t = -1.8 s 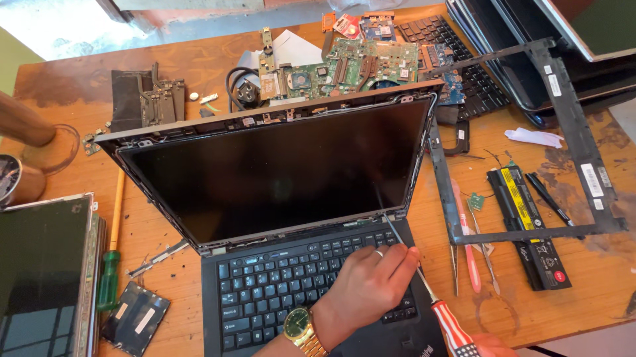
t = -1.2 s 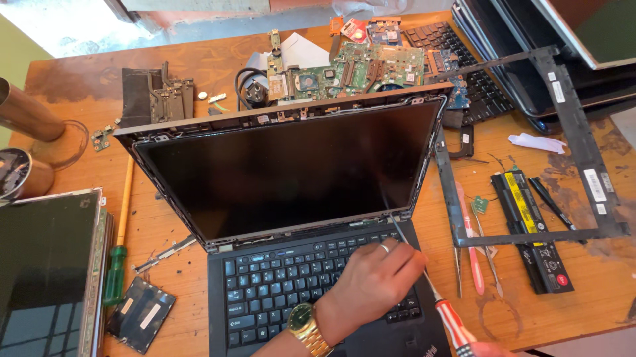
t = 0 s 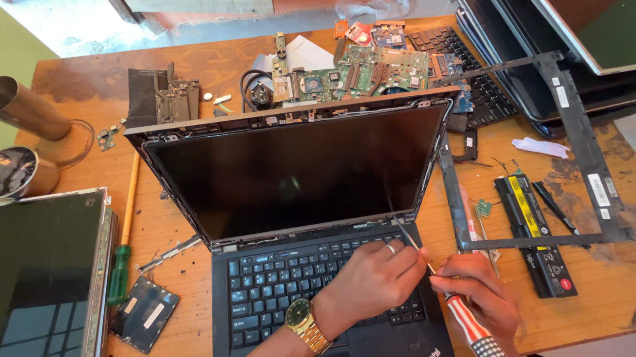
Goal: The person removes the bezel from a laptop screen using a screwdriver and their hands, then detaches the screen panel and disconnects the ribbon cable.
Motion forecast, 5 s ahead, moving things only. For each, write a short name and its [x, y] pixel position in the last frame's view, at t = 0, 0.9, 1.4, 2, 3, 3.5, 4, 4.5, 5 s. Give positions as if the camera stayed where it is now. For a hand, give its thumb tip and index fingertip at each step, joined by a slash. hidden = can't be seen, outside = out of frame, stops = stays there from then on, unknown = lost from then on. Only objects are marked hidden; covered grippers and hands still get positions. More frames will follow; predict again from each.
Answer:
stars-and-stripes handled screwdriver: [454, 301] [448, 310] [454, 309] [510, 332] outside [256, 352] [251, 344] [240, 348] [239, 346]
left hand: [417, 264]/[420, 258] [412, 263]/[420, 248] [421, 255]/[401, 263] [393, 261]/[401, 242] [140, 328]/[133, 321] [214, 264]/[170, 234] [221, 267]/[213, 268] [229, 298]/[226, 280] [233, 297]/[228, 279]
right hand: [431, 289]/[437, 278] [425, 290]/[439, 273] [436, 289]/[440, 280] [478, 311]/[485, 309] outside/[295, 346] [257, 345]/[237, 328] [250, 333]/[232, 319] [241, 342]/[223, 322] [241, 339]/[222, 318]

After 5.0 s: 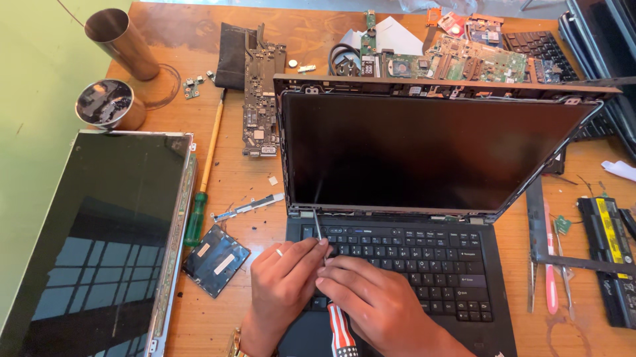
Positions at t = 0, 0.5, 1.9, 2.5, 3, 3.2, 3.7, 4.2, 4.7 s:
stars-and-stripes handled screwdriver: [334, 308] [327, 308] [313, 313] [309, 313] [308, 315] [310, 319] [316, 290] [362, 323] [413, 284]
left hand: [324, 260]/[324, 242] [322, 256]/[317, 241] [324, 247]/[317, 240] [321, 247]/[310, 238] [320, 250]/[307, 236] [315, 237]/[298, 222] [300, 237]/[301, 225] [317, 248]/[318, 236] [221, 269]/[213, 266]
right hand: [335, 303]/[323, 278] [325, 297]/[320, 288] [319, 303]/[307, 294] [323, 297]/[310, 287] [316, 305]/[302, 287] [317, 318]/[302, 303] [329, 332]/[318, 321] [353, 315]/[345, 303] [379, 278]/[379, 271]

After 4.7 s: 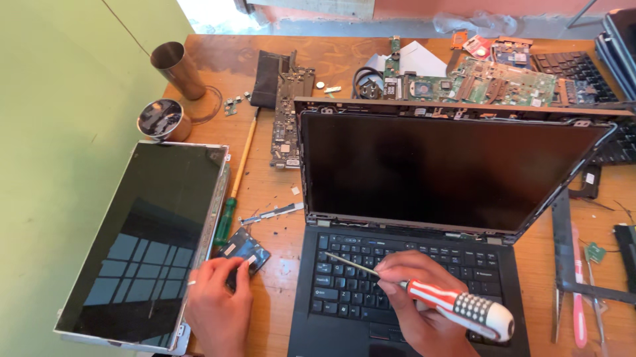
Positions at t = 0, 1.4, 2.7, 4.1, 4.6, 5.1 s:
stars-and-stripes handled screwdriver: [415, 290] [375, 226] [316, 216] [325, 223] [346, 250] [497, 234]
left hand: [244, 265]/[237, 262] [334, 127]/[307, 88] [340, 133]/[326, 129] [337, 138]/[323, 148] [325, 134]/[317, 122] [244, 198]/[240, 204]
right hand: [384, 282]/[383, 274] [363, 194]/[363, 194] [305, 191]/[324, 186] [306, 205]/[315, 186] [316, 220]/[321, 200] [488, 236]/[494, 222]

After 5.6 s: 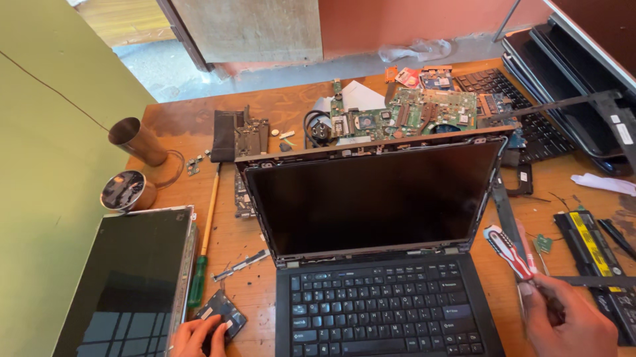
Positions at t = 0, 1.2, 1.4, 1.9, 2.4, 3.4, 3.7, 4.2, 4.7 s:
stars-and-stripes handled screwdriver: [521, 270] [499, 271] [500, 271] [503, 272] [493, 264] stops
left hand: [222, 326]/[215, 320] [331, 199]/[326, 168] [336, 197]/[329, 167] [347, 186]/[329, 162] [349, 177]/[331, 161] [340, 176]/[328, 162] [339, 177]/[326, 164] [360, 191]/[348, 191] [318, 185]/[312, 178]
right hand: [528, 291]/[537, 276] [516, 295]/[513, 276] [515, 294]/[514, 277] [516, 294]/[518, 279] [507, 258]/[512, 241] [485, 147]/[486, 145] [496, 145]/[494, 151] [480, 149]/[481, 128] [471, 156]/[480, 133]

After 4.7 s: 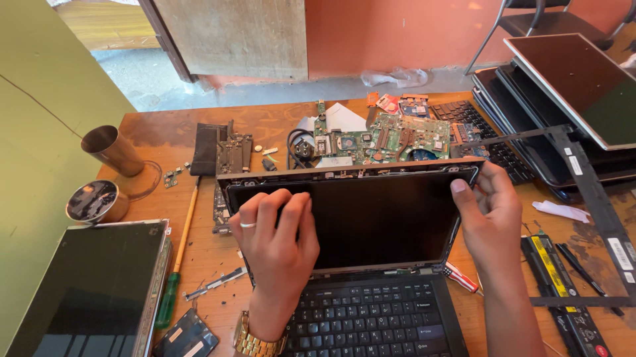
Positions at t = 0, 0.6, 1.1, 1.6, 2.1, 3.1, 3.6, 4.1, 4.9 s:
left hand: [308, 201]/[304, 194] [319, 199]/[317, 181] [315, 194]/[317, 180] [313, 188]/[315, 178] [313, 189]/[315, 177] [313, 194]/[316, 185] [246, 197]/[233, 188] [238, 226]/[225, 212] [240, 231]/[238, 237]
right hand: [455, 181]/[464, 161] [468, 183]/[470, 165] [479, 180]/[478, 165] [475, 176]/[493, 156] [463, 178]/[466, 170] [472, 178]/[467, 176] [463, 193]/[469, 178] [466, 209]/[473, 193] [471, 213]/[475, 212]

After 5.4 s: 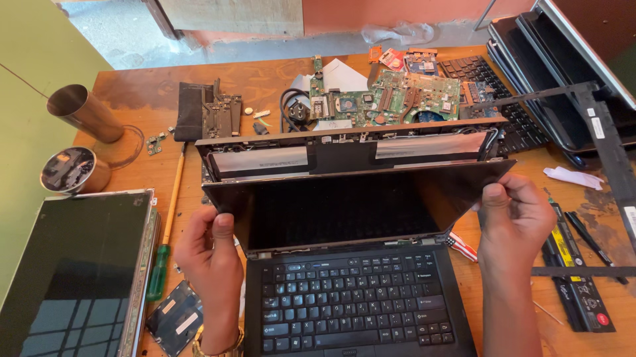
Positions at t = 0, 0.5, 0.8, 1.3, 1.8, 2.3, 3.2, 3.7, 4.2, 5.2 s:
laptop LCD panel with black front and white back: [353, 207] [354, 209] [353, 206] [360, 268] [354, 314] stops
left hand: [227, 212]/[229, 215] [224, 208]/[227, 207] [224, 209]/[225, 205] [222, 293]/[224, 271] [257, 337]/[248, 315] [253, 333]/[238, 317] [308, 264]/[303, 259] [308, 262]/[301, 260] [307, 258]/[303, 254] [307, 256]/[305, 249]
right hand: [489, 184]/[487, 183] [499, 192]/[491, 186] [495, 189]/[491, 182] [517, 261]/[520, 252] outside/[465, 343] outside/[459, 341] [340, 273]/[343, 259] [327, 266]/[333, 254] [327, 261]/[333, 253] [335, 257]/[334, 249]

